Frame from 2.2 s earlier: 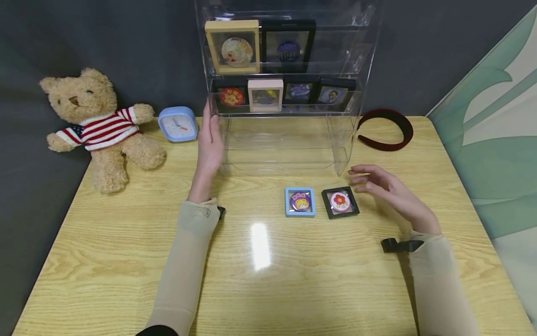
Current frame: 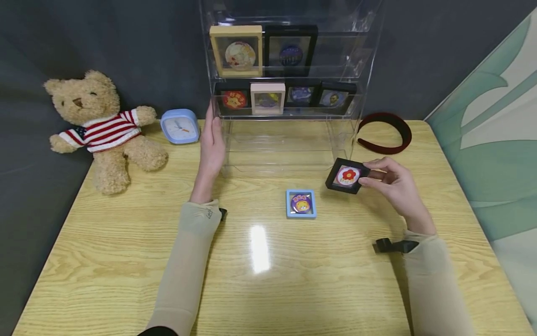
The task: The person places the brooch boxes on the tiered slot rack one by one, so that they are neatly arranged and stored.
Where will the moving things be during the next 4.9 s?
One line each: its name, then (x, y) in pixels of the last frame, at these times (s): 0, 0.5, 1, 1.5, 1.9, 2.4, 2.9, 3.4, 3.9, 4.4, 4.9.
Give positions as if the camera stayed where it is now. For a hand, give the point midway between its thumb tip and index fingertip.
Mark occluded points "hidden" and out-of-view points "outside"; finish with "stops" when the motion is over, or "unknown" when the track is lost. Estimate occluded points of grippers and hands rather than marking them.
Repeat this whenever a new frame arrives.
black brooch box with red flower on white badge: (347, 175) (328, 154) (303, 139) (271, 128) (256, 125) (246, 136) (240, 137) stops
right hand: (369, 176) (351, 154) (326, 137) (291, 125) (271, 122) (262, 133) (256, 133) (268, 123) (325, 142) (334, 168) (322, 191)

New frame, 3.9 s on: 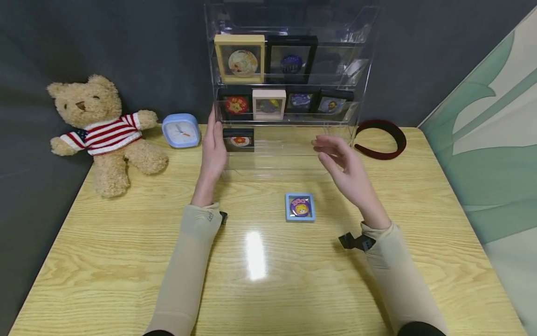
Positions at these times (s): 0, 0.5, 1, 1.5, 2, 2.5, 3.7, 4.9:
light blue brooch box with purple badge: (300, 207) (300, 207) (300, 207) (300, 207) (304, 202) (308, 198) (296, 149) (276, 136)
right hand: (324, 146) (332, 171) (321, 194) (315, 208) (319, 207) (325, 197) (317, 144) (293, 133)

